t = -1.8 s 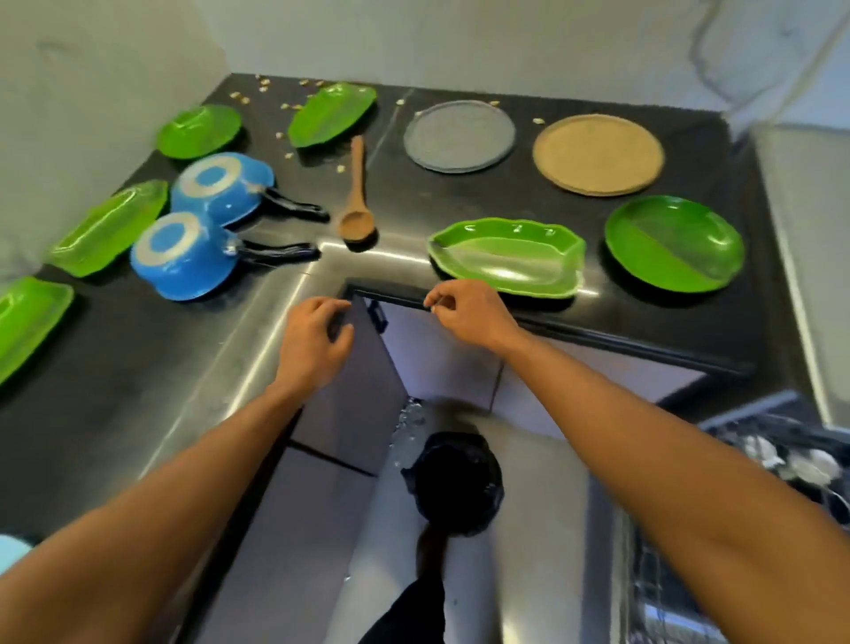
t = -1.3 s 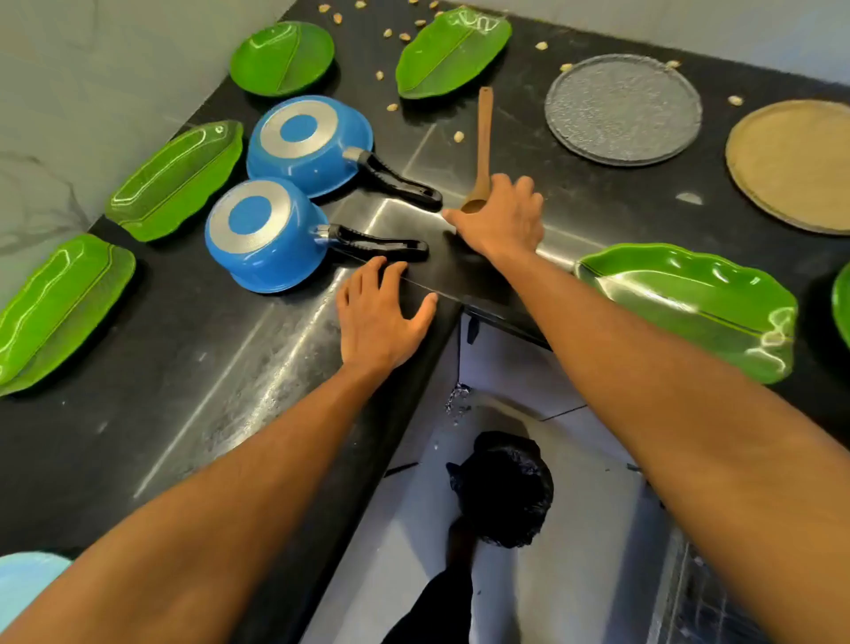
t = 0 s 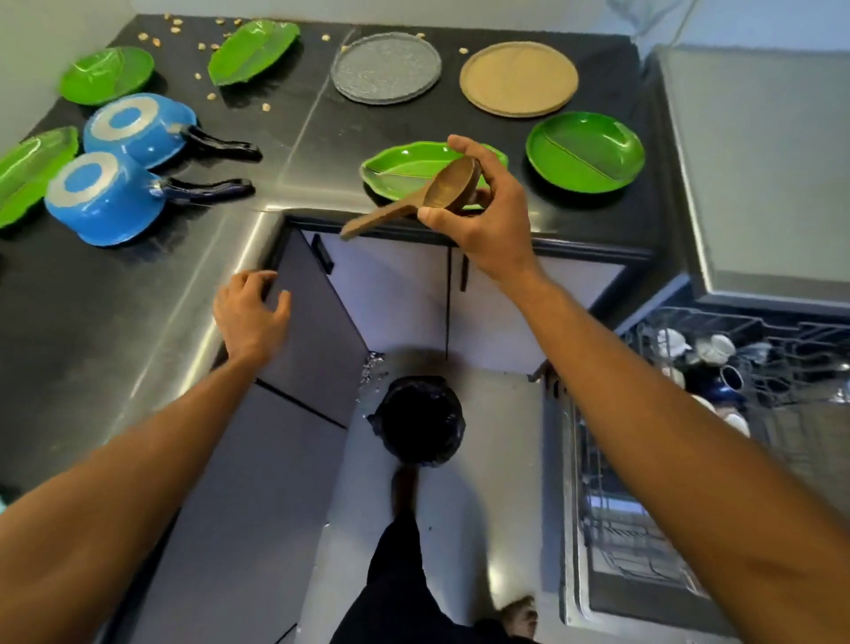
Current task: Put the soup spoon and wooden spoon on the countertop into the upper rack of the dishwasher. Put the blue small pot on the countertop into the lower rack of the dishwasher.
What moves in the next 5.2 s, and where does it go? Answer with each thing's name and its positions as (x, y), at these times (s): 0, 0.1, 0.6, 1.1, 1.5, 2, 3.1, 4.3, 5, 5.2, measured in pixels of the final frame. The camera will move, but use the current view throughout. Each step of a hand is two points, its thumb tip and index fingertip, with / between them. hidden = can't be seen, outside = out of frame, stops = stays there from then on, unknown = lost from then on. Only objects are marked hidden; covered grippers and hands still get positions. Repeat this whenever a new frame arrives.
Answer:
wooden spoon: (425, 198) (473, 243) (706, 383) outside outside outside outside hidden hidden hidden
left hand: (282, 292)/(272, 279) (318, 338)/(310, 324) (592, 388)/(598, 380) outside outside outside outside (366, 340)/(369, 335) (233, 259)/(208, 259) (210, 247)/(177, 250)
right hand: (425, 215)/(450, 153) (477, 265)/(498, 202) (731, 402)/(734, 354) outside outside outside outside (479, 312)/(467, 310) (288, 212)/(272, 199) (229, 198)/(215, 176)

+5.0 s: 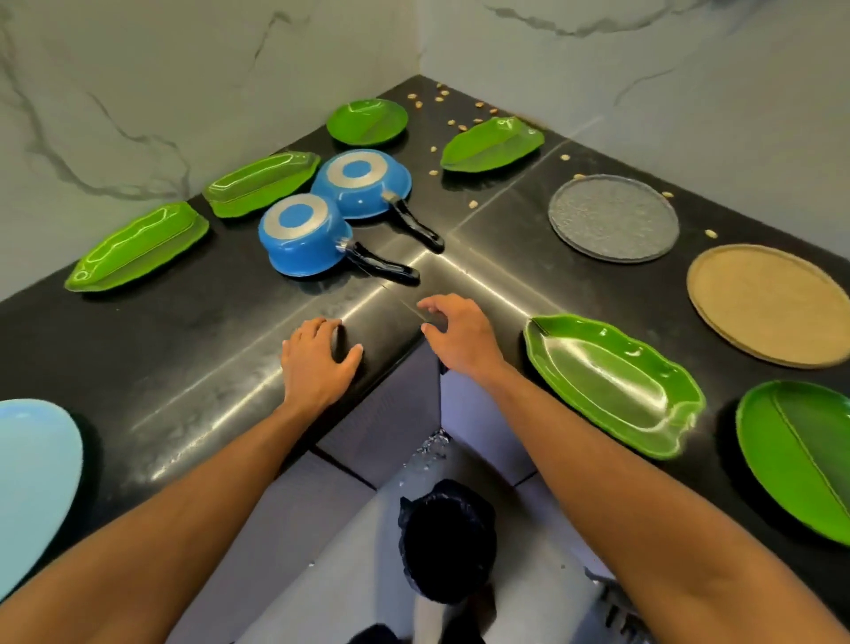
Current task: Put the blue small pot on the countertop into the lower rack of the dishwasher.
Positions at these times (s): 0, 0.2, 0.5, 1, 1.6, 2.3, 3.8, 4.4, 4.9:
blue frying pan: (361, 183) (361, 183) (361, 183) (351, 180) (389, 164) (438, 459) outside outside outside
left hand: (359, 346)/(341, 329) (348, 319)/(323, 305) (342, 290)/(315, 278) (341, 289)/(316, 278) (339, 294)/(317, 282) (383, 497)/(380, 462) outside outside outside
right hand: (428, 328)/(422, 307) (387, 287)/(388, 260) (385, 231)/(392, 208) (381, 210)/(402, 208) (426, 221)/(441, 224) (485, 538)/(505, 524) outside outside outside

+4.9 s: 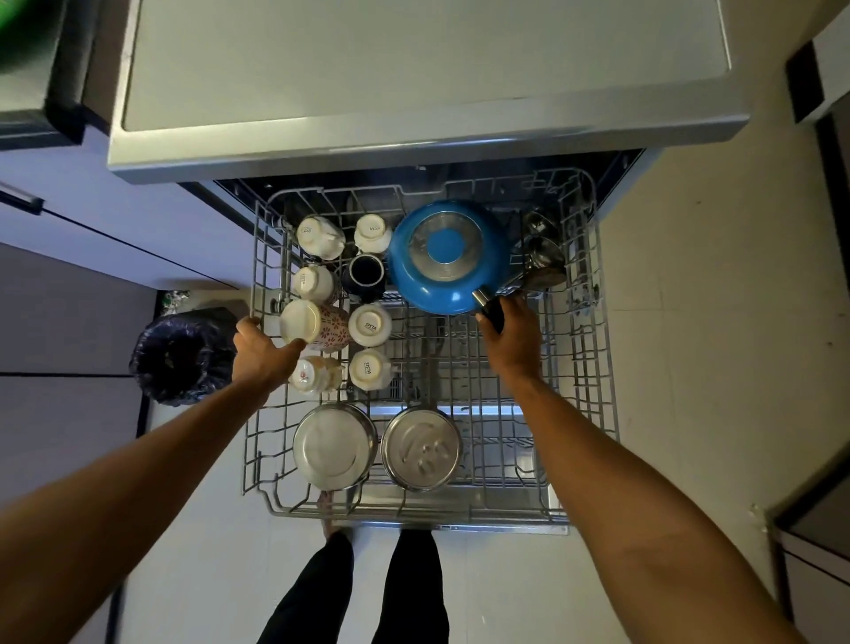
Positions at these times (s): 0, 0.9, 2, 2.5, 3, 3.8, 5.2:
left hand: (305, 341)/(257, 325) (302, 342)/(258, 327) outside outside outside outside outside
right hand: (480, 312)/(492, 304) (472, 316)/(480, 319) outside outside outside outside outside

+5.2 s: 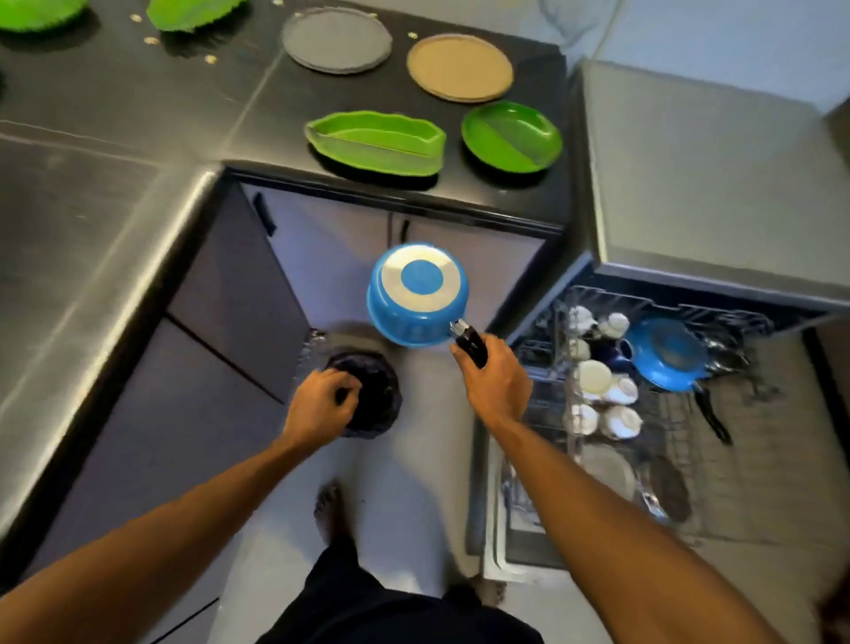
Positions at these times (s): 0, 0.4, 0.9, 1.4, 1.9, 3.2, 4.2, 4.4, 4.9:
small blue saucepan: (418, 293) (637, 375) (720, 415) (726, 431) (694, 439) (683, 432) stops
left hand: (352, 392)/(358, 391) (535, 467)/(533, 469) (604, 456)/(574, 427) (620, 448)/(571, 415) (609, 449)/(566, 416) (602, 448)/(569, 418) (639, 489)/(612, 451) (686, 546)/(675, 503) (681, 590)/(674, 526)
right hand: (457, 343)/(472, 343) (658, 429)/(660, 432) (726, 467)/(731, 474) (747, 482)/(757, 488) (722, 482)/(727, 477) (718, 471)/(722, 465) (725, 516)/(720, 520) (718, 528)/(717, 534) (706, 568)/(706, 531)

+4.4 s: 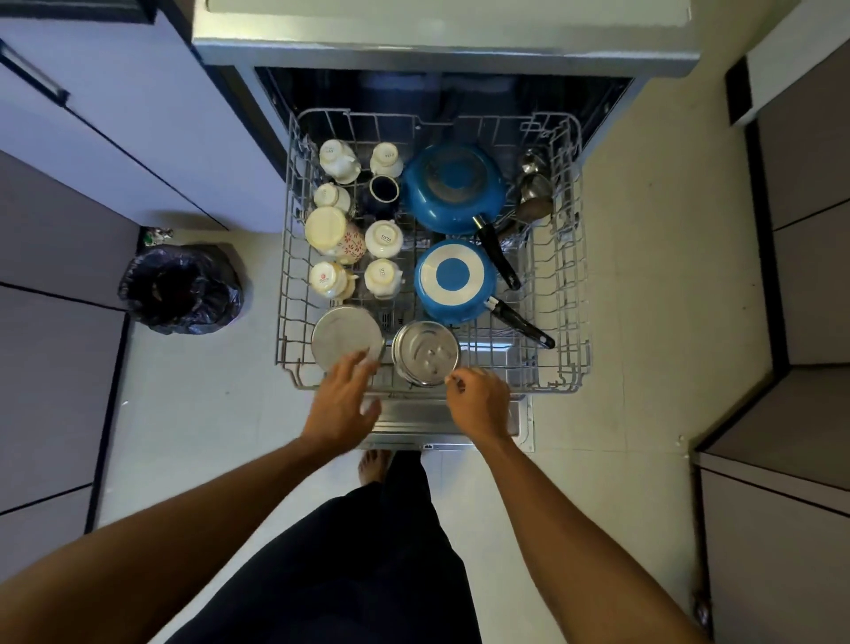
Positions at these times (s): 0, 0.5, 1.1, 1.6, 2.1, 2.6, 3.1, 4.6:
upper dishwasher rack: (433, 252) (433, 252) (431, 253) (438, 241) (439, 219) (432, 171) (433, 138) (434, 118)
left hand: (381, 402)/(377, 359) (388, 445)/(389, 383) (405, 444)/(394, 379) (402, 429)/(399, 367) (385, 395)/(398, 337) (390, 326)/(400, 269) (385, 235)/(397, 173) (408, 223)/(403, 167)
right hand: (451, 379)/(452, 386) (416, 421)/(433, 384) (431, 448)/(434, 382) (429, 431)/(432, 365) (403, 370)/(419, 314) (404, 303)/(416, 253) (438, 207)/(441, 167) (438, 203)/(435, 156)

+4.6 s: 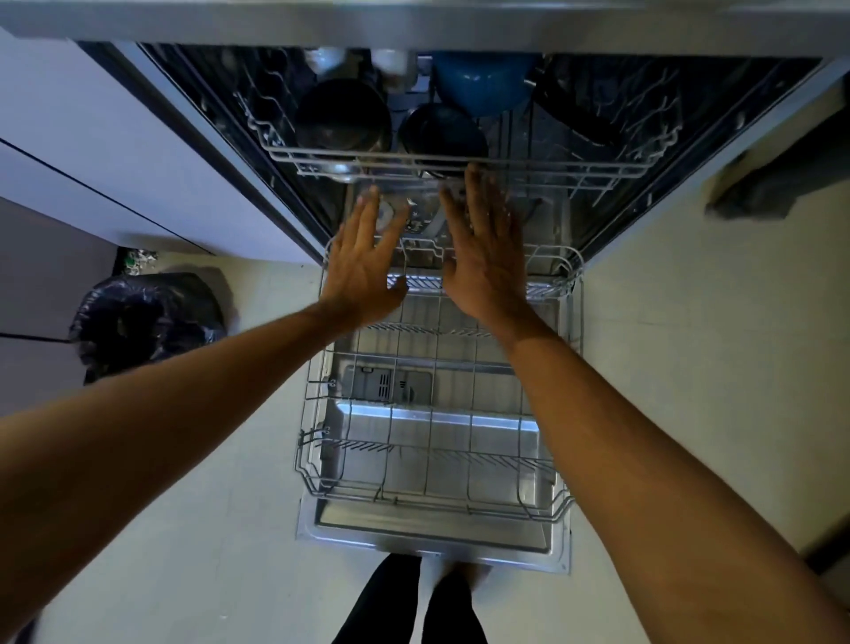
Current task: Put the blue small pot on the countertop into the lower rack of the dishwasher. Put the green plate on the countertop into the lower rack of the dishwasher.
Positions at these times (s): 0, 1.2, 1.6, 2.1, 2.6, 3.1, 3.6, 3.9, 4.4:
left hand: (408, 279)/(403, 201) (424, 530)/(413, 507) (400, 520)/(395, 504) (90, 529)/(111, 512) outside outside outside outside outside
right hand: (454, 254)/(450, 187) (441, 500)/(443, 510) (443, 512)/(441, 512) (215, 498)/(220, 502) outside outside outside outside unknown

